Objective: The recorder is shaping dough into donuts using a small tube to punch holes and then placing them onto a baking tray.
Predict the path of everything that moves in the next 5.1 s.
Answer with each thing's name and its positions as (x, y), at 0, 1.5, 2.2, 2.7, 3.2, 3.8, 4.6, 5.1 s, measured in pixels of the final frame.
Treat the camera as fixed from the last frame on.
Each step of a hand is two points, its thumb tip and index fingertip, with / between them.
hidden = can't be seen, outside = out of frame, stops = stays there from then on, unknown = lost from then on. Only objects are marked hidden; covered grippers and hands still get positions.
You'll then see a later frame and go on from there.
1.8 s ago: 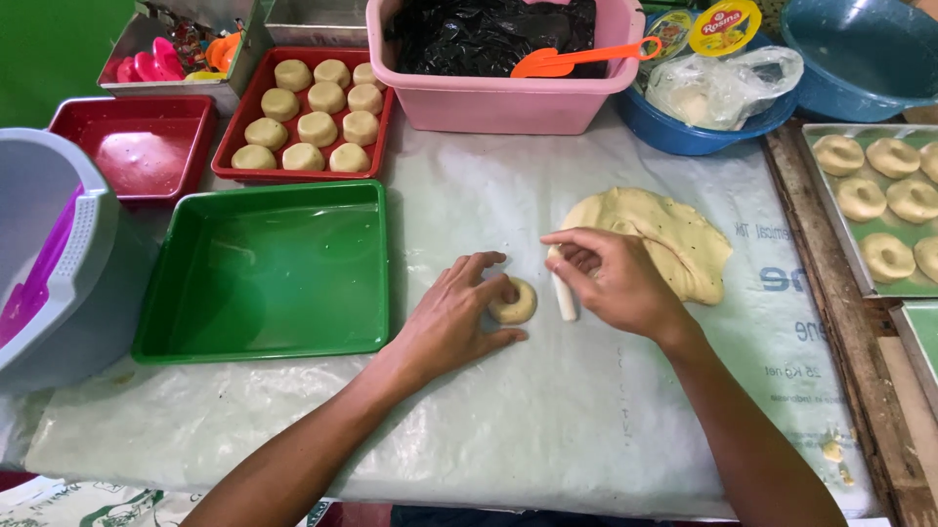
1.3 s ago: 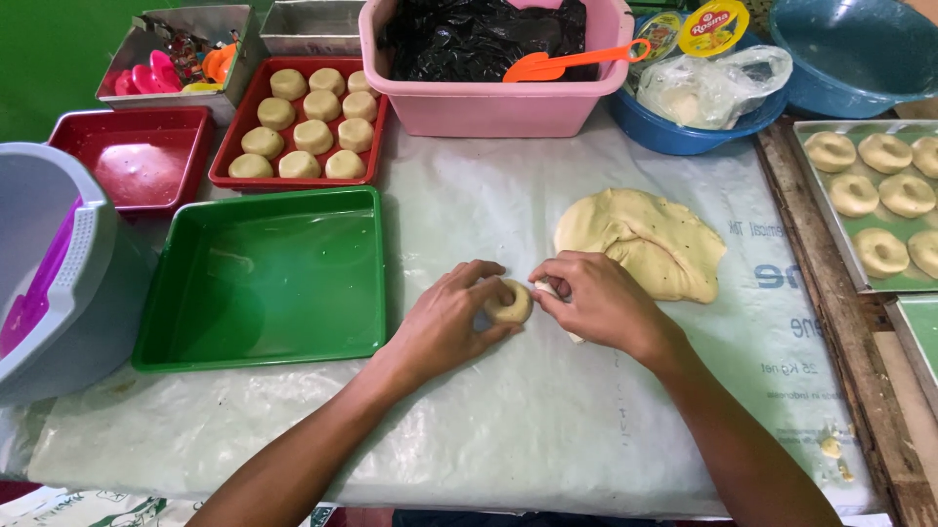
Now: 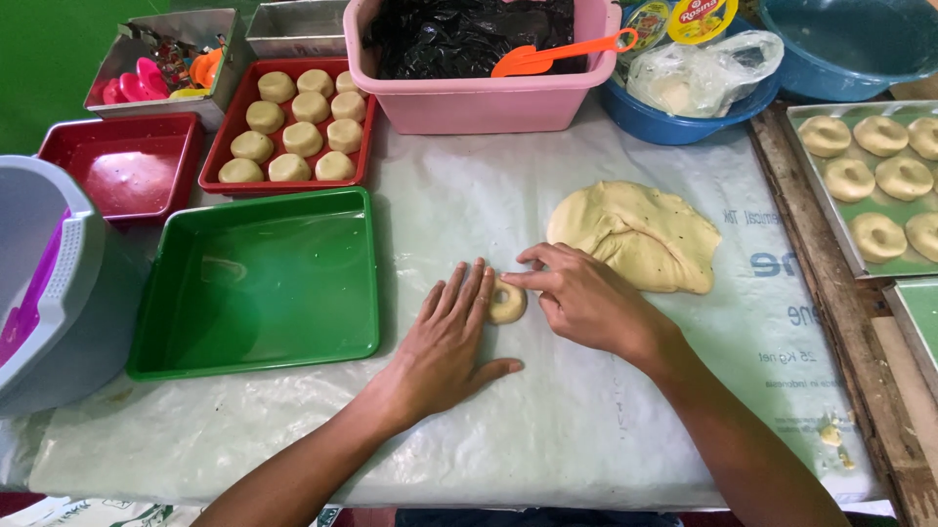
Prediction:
pale dough ring: (504, 300) (502, 298) (500, 304) (511, 280) (517, 251) outside outside outside
small white tube: hidden (536, 289) (552, 344) stops
left hand: (520, 369)/(487, 271) (510, 320)/(477, 283) (499, 309)/(482, 266) (495, 301)/(484, 252) (501, 274)/(475, 227) (896, 232)/(856, 205) outside outside
right hand: (554, 289)/(511, 289) (551, 283)/(515, 274) (538, 308)/(517, 290) (526, 278)/(515, 249) (541, 269)/(523, 227) outside outside outside

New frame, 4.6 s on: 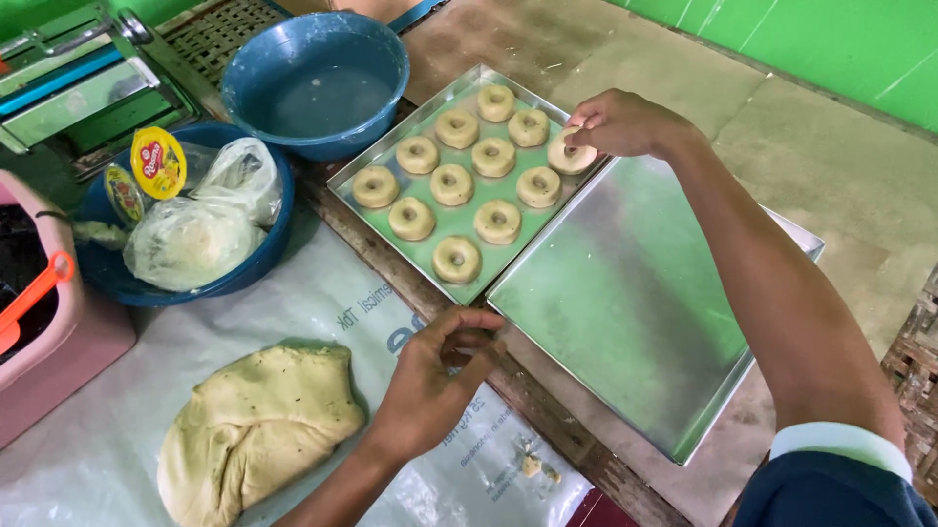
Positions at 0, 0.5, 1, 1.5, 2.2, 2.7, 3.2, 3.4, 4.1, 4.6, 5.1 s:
pale dough ring: (572, 151) (573, 152) (572, 154) (566, 199) hidden hidden hidden hidden hidden hidden hidden
left hand: (497, 357)/(506, 331) (494, 360)/(503, 332) (495, 386)/(503, 360) outside outside outside outside outside outside outside outside
right hand: (574, 140)/(570, 140) (603, 127)/(586, 128) (609, 152)/(581, 161) (450, 334)/(433, 316) outside outside outside outside outside outside outside

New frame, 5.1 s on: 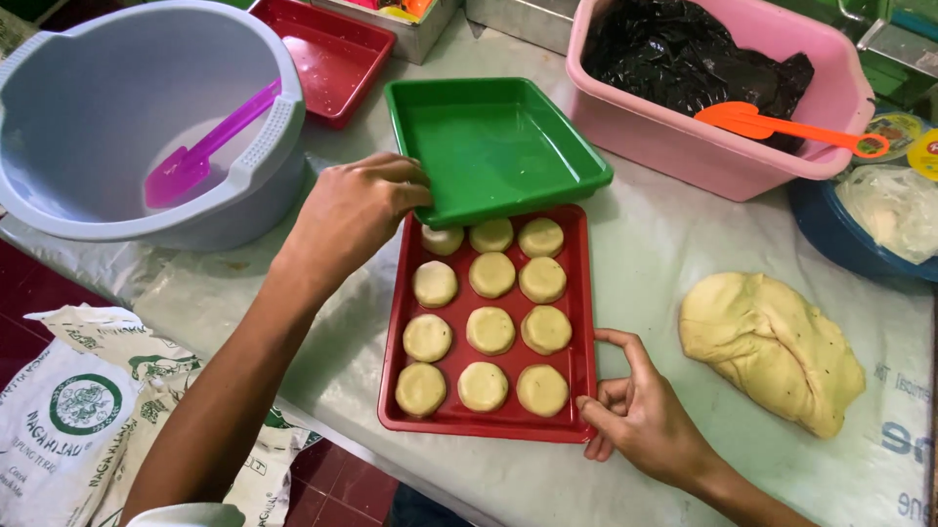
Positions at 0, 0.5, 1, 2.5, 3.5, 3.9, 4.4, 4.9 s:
green plastic tray: (492, 146) (472, 137) (478, 112) (498, 78) stops
red tray of dough balls: (491, 322) (487, 323) (502, 349) (473, 274) (460, 279) (421, 240) (422, 225) (420, 222)
pale round dough piece: (542, 389) (540, 389) (581, 370) (509, 162) stops
left hand: (420, 199)/(430, 196) (413, 239)/(427, 189) (407, 176)/(427, 161) (444, 8)/outside (479, 152)/(483, 125) (480, 222)/(482, 199) (515, 329)/(520, 293) (497, 329)/(517, 307)
right hand: (582, 404)/(591, 337) (578, 397)/(590, 320) (617, 356)/(601, 314) (576, 221)/(561, 197) (547, 195)/(539, 179) (525, 171)/(524, 160) (543, 158)/(541, 136) (533, 185)/(528, 168)

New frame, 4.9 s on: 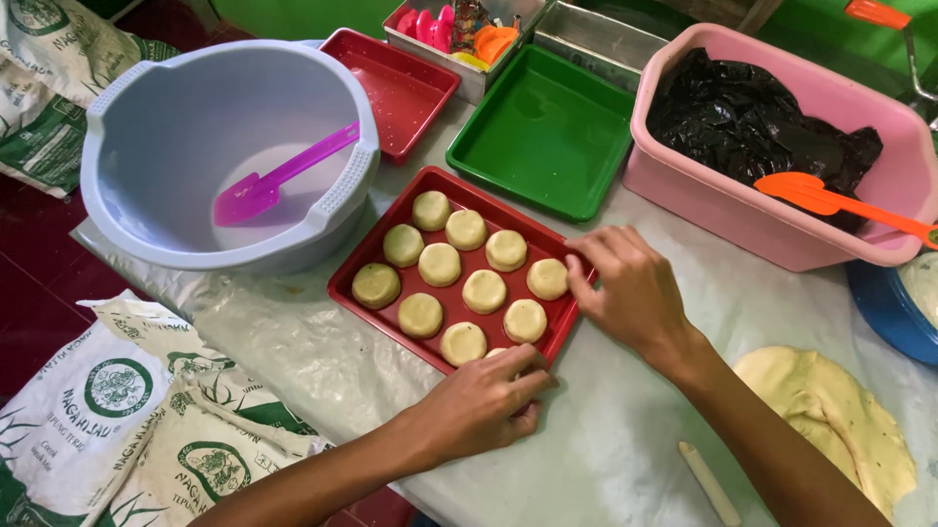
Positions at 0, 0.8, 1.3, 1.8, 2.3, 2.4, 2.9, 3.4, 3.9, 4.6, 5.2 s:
small white tube: (709, 485) (709, 485) (709, 485) (709, 485) (709, 485) (709, 485) (718, 447) (721, 407) (692, 414) (700, 417) (684, 413)
red tray of dough balls: (462, 278) (442, 280) (443, 278) (457, 274) stops
pale round dough piece: (548, 278) (535, 291) (550, 302) (714, 415) (782, 444) (770, 441) (757, 465) (748, 473) (740, 477) (766, 498) (771, 508)
left hand: (532, 402)/(554, 383) (518, 402)/(532, 382) (517, 403)/(532, 381) (607, 422)/(612, 375) (729, 386)/(709, 380) (724, 419)/(704, 373) (690, 452)/(718, 407) (696, 475)/(714, 426) (688, 473)/(696, 430) (715, 462)/(729, 414) (702, 448)/(709, 436)
right hand: (578, 260)/(574, 243) (543, 299)/(535, 260) (544, 298)/(540, 278) (670, 369)/(659, 330) (761, 442)/(770, 417) (742, 476)/(747, 457) (747, 465)/(750, 439) (776, 448)/(792, 412) (732, 453)/(742, 424) (749, 458)/(738, 431) (737, 455)/(731, 429)

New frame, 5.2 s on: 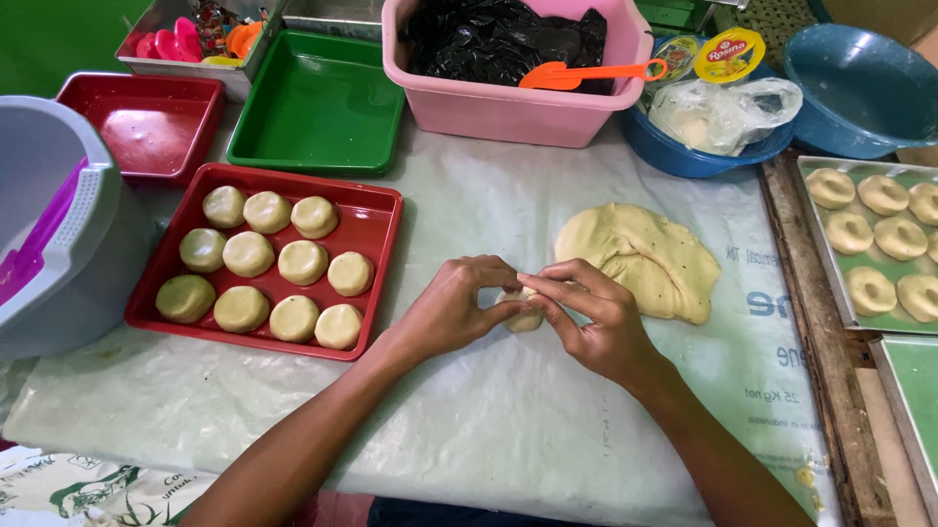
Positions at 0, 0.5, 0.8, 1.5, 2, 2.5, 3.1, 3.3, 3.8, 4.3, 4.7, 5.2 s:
left hand: (518, 308)/(522, 297) (522, 307)/(518, 297) (520, 305)/(517, 298) (523, 307)/(522, 297) (520, 345)/(524, 284) (516, 343)/(524, 286) (519, 343)/(532, 276) stops

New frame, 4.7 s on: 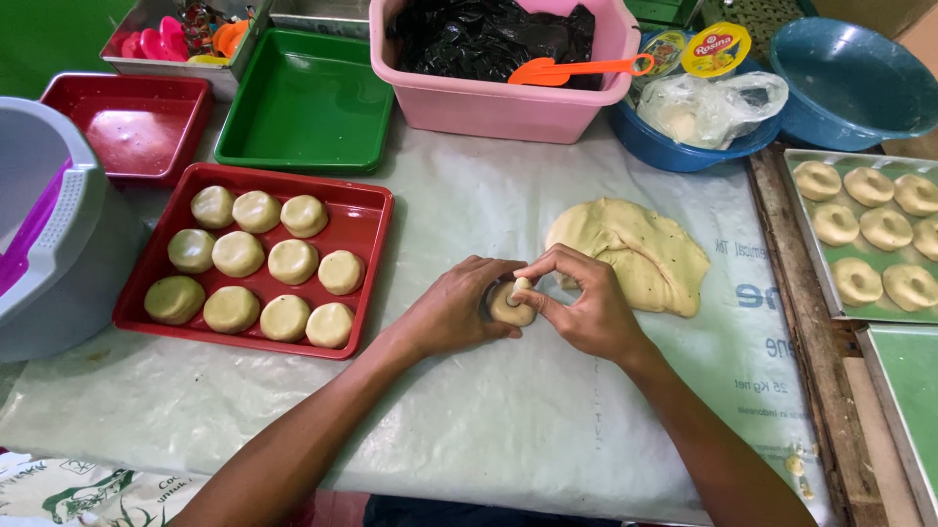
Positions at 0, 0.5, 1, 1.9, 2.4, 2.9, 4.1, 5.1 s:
small white tube: (519, 290) (519, 289) (518, 292) (521, 291) (520, 290) (520, 291) (558, 278) (561, 305)
left hand: (512, 338)/(524, 269) (511, 339)/(523, 269) (512, 338)/(525, 270) (509, 341)/(523, 270) (509, 339)/(524, 269) (506, 339)/(521, 268) (507, 334)/(507, 310) (495, 309)/(500, 285)
right hand: (514, 297)/(518, 279) (519, 297)/(522, 277) (517, 298)/(519, 280) (516, 299)/(523, 282) (515, 301)/(525, 282) (512, 299)/(522, 281) (548, 278)/(550, 269) (538, 294)/(529, 290)

